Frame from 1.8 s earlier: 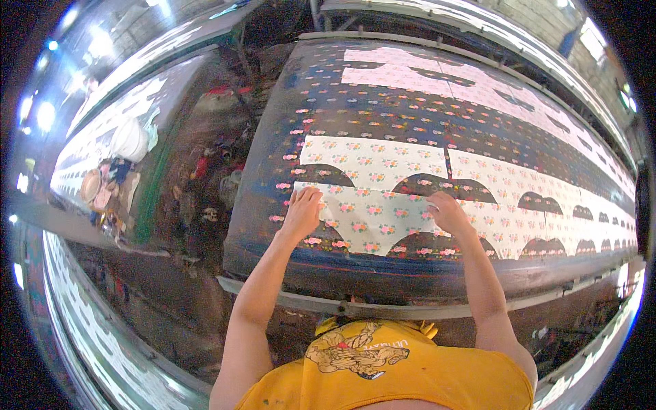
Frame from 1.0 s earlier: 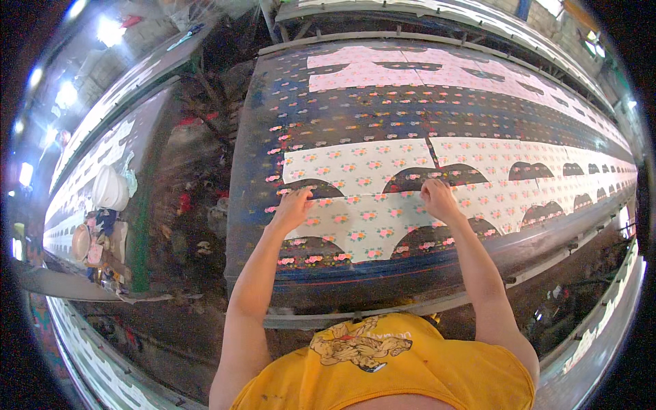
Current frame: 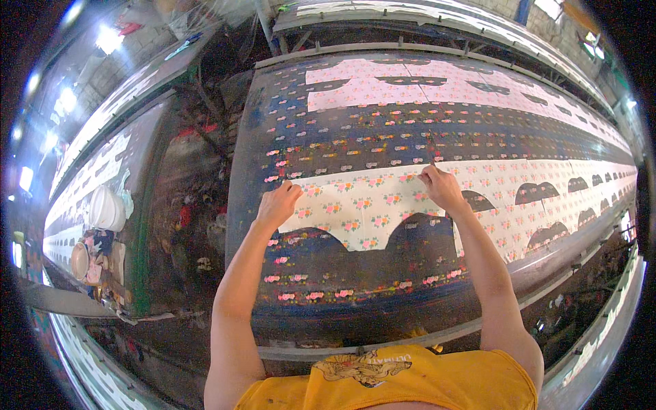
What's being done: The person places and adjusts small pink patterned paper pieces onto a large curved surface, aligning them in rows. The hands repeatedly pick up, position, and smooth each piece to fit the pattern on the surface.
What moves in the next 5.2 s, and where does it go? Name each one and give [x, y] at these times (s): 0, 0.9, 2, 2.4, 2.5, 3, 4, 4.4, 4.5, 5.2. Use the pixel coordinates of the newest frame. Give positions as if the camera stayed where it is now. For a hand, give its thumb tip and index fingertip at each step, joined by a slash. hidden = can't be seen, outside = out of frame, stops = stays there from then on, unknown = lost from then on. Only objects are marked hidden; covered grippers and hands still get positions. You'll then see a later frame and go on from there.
pale green floral fabric piece: [361, 208] [357, 199] [377, 292] [369, 295] [363, 289] stops
pale green floral fabric piece: [359, 175] [357, 198] [376, 271] hidden hidden hidden hidden hidden hidden hidden
cream floral fabric piece: [509, 230] [509, 230] [509, 230] [509, 230] [509, 230] [509, 230] [500, 230] [501, 229] [504, 229] [527, 229]
left hand: [299, 194]/[296, 192] [302, 184]/[301, 182] [284, 268]/[277, 268] [302, 269]/[294, 267] [303, 263]/[295, 260] [327, 254]/[323, 247] [454, 216]/[450, 213] [454, 217]/[448, 216] [457, 217]/[450, 217] [471, 215]/[469, 213]
right hand: [422, 177]/[426, 174] [411, 170]/[415, 168] [468, 255]/[471, 252] [433, 257]/[437, 253] [427, 250]/[433, 246] [461, 244]/[467, 241] [521, 206]/[522, 203] [521, 205]/[524, 204] [522, 206]/[525, 204] [547, 200]/[547, 198]

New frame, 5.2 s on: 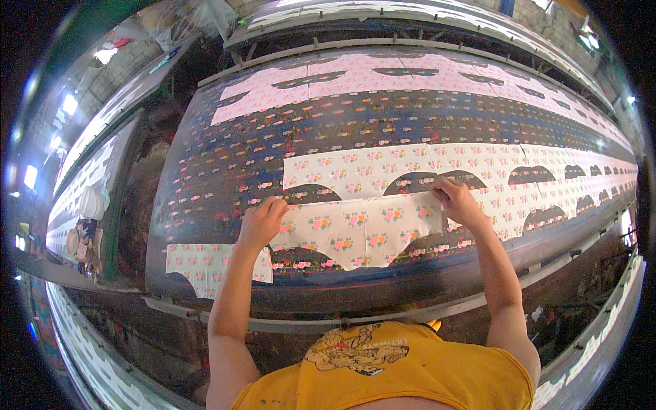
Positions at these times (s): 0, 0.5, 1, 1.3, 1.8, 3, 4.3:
cream floral fabric piece: [363, 229] [357, 187] [358, 173] [359, 172] [358, 173] [361, 256] [353, 260]
cream floral fabric piece: [359, 170] [359, 170] [359, 172] [359, 173] [358, 174] [360, 241] hidden
left hand: [287, 208]/[282, 207] [295, 178]/[292, 176] [305, 164]/[300, 161] [305, 162]/[302, 159] [302, 165]/[302, 163] [265, 239]/[258, 238] [315, 252]/[308, 227]
right hand: [437, 193]/[435, 190] [418, 161]/[420, 159] [410, 150]/[415, 149] [407, 148]/[410, 146] [409, 151]/[410, 148] [449, 227]/[454, 222] unknown

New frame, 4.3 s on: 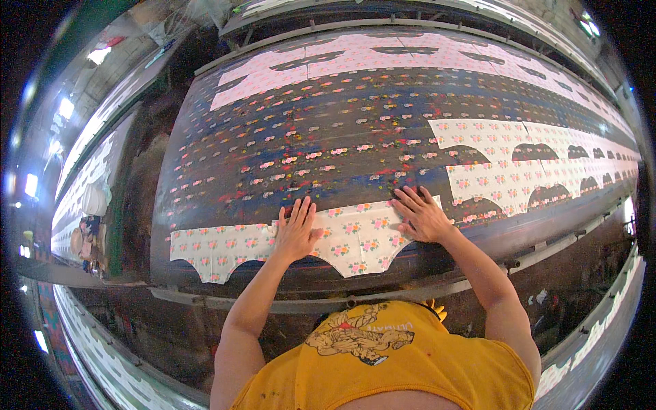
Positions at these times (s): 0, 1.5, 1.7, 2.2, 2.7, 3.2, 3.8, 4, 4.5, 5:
cream floral fabric piece: [507, 186] [507, 186] [506, 186] [507, 185] [526, 187] [510, 147] [489, 140] stops
cream floral fabric piece: [489, 137] [489, 137] [489, 137] [489, 137] [489, 137] [489, 137] [481, 141] stops
left hand: [320, 230]/[313, 205] [448, 174]/[448, 164] [447, 173]/[446, 169] [451, 172]/[446, 169] [472, 174]/[470, 173] [448, 134]/[443, 133] [431, 127]/[425, 125] [430, 128]/[425, 126] [421, 130]/[422, 128] [433, 128]/[431, 127]

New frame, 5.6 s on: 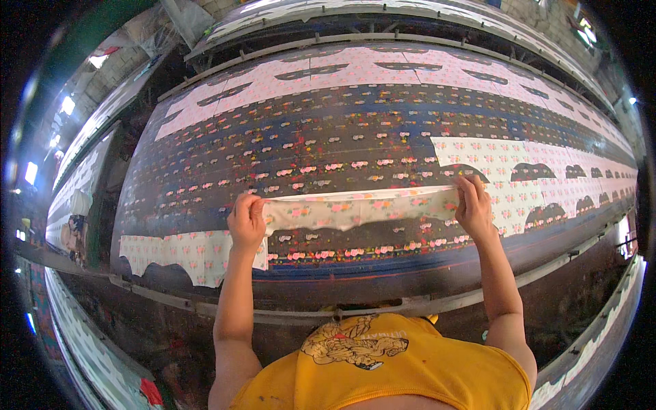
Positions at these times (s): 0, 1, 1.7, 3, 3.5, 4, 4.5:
cream floral fabric piece: [359, 211] [359, 248] [334, 245] [365, 244] stops
pale green floral fabric piece: [510, 206] [510, 206] [510, 206] [510, 206] [510, 203] [539, 203] [503, 159]
left hand: [260, 198]/[256, 198] [304, 217]/[301, 208] [355, 291]/[364, 260] [444, 194]/[443, 187] [450, 193]/[447, 191] [478, 188]/[476, 188] [443, 146]/[438, 145]
right hand: [457, 192]/[456, 177] [423, 215]/[424, 206] [390, 245]/[384, 223] [520, 185]/[521, 181] [520, 187]/[522, 185] [542, 192]/[544, 187] [512, 149]/[513, 147]

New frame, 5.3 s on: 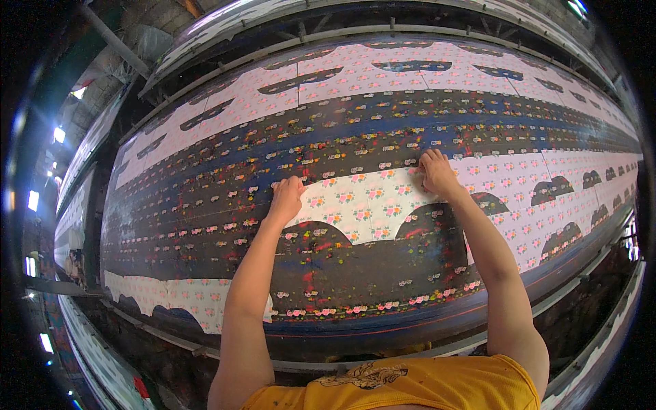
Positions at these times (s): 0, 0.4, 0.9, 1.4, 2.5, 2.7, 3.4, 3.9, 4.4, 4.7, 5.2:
pale green floral fabric piece: [366, 205] [369, 204] [366, 314] [360, 295] [351, 293] [364, 293] [364, 299] stops
pale green floral fabric piece: [366, 201] [369, 198] [367, 284] hidden hidden hidden hidden hidden hidden hidden hidden
pink floral fabric piece: [524, 237] [524, 237] [524, 237] [524, 237] [524, 237] [524, 237] [524, 237] [524, 236] [534, 239] [562, 240] [517, 184]
left hand: [303, 188]/[300, 187] [299, 192]/[296, 190] [263, 282]/[258, 282] [293, 270]/[286, 268] [369, 325]/[376, 297] [380, 330]/[391, 305] [464, 228]/[463, 214] [461, 222]/[460, 219] [476, 227]/[473, 226] [492, 229]/[492, 229] [454, 166]/[451, 165]
right hand: [425, 170]/[423, 164] [430, 176]/[430, 166] [467, 262]/[476, 258] [425, 250]/[432, 246] [426, 277]/[433, 249] [453, 276]/[460, 251] [540, 213]/[539, 205] [536, 205]/[538, 203] [539, 211]/[541, 206] [562, 207]/[566, 203] [525, 162]/[527, 158]

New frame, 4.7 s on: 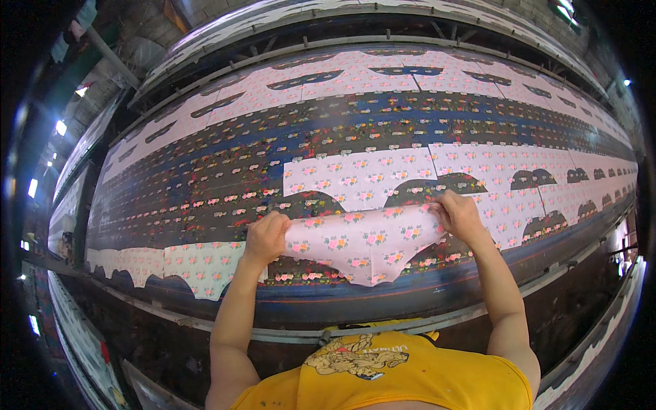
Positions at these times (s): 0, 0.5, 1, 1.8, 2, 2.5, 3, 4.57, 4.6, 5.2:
pink floral fabric piece: [369, 241] [360, 181] [358, 178] [359, 177] [358, 177] [356, 253] [354, 265] [359, 264] [359, 264] [341, 256]
pink floral fabric piece: [360, 177] [359, 179] [358, 180] [359, 178] [359, 176] [357, 229] hidden hidden hidden hidden
left hand: [289, 221]/[286, 221] [303, 168]/[300, 167] [304, 165]/[302, 162] [304, 166]/[300, 165] [296, 169]/[291, 170] [268, 231]/[263, 232] [292, 241]/[287, 239] unknown
right hand: [433, 206]/[438, 201] [406, 159]/[411, 155] [401, 154]/[406, 150] [410, 161]/[408, 153] [420, 161]/[420, 153] [439, 211]/[446, 205] [409, 225]/[418, 220] [403, 251]/[410, 224] [402, 251]/[409, 224] [485, 216]/[483, 208]

